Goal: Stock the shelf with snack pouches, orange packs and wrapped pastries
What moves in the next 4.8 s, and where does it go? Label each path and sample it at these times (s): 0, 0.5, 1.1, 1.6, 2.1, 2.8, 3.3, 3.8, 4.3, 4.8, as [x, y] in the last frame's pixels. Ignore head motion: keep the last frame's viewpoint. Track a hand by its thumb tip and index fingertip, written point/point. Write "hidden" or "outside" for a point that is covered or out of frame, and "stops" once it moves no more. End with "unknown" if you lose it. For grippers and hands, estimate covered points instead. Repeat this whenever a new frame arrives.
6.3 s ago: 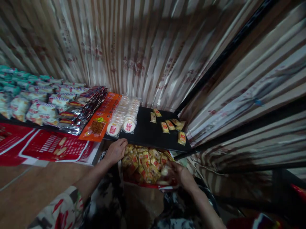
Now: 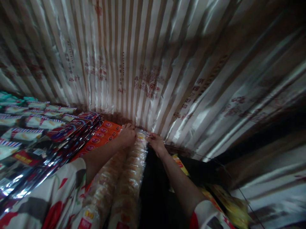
left hand: [136, 137]/[135, 138] [139, 136]/[139, 135] [135, 138]/[136, 138] [132, 148]/[132, 148] [133, 150]/[131, 151] [130, 150]/[132, 151] [130, 151]/[131, 154] [131, 165]/[127, 167] [128, 162]/[129, 163] [125, 169]/[124, 172]

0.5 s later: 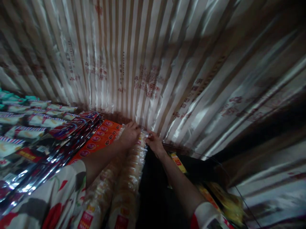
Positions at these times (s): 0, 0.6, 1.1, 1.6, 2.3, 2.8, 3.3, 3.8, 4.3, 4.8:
left hand: [139, 135]/[139, 134] [135, 137]/[136, 137] [132, 146]/[132, 146] [133, 148]/[131, 149] [131, 148]/[132, 149] [130, 149]/[131, 151] [131, 162]/[127, 164] [128, 160]/[129, 161] [125, 166]/[125, 169] [121, 174]/[121, 178]

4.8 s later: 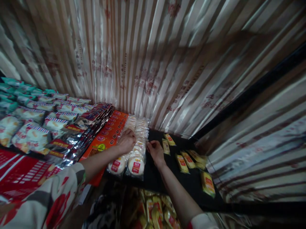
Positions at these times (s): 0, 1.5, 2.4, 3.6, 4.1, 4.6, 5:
round white wrapped pastry with red label: hidden hidden outside hidden outside [139, 211] [132, 208]
left hand: [135, 142]/[135, 145] [134, 144]/[136, 146] [132, 184]/[137, 174] outside outside/[154, 224] [137, 216]/[138, 207] [128, 215]/[133, 202]
right hand: [148, 142]/[149, 144] [147, 149]/[149, 150] [141, 160]/[144, 160] outside outside [152, 221]/[155, 204] [142, 215]/[145, 199]

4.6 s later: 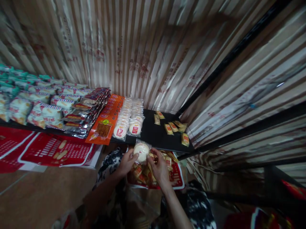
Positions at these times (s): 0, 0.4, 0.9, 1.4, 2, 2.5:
round white wrapped pastry with red label: [141, 152] [137, 151] [141, 153] [142, 152] [137, 135] [135, 131]
left hand: [140, 154]/[140, 153] [134, 154]/[136, 151] [133, 159]/[139, 150] [137, 153]/[138, 144] [131, 142]/[135, 133] [132, 145]/[137, 136]
right hand: [149, 155]/[151, 149] [143, 153]/[144, 148] [145, 153]/[144, 148] [145, 153]/[145, 150] [141, 134]/[143, 131] [142, 126]/[143, 121]

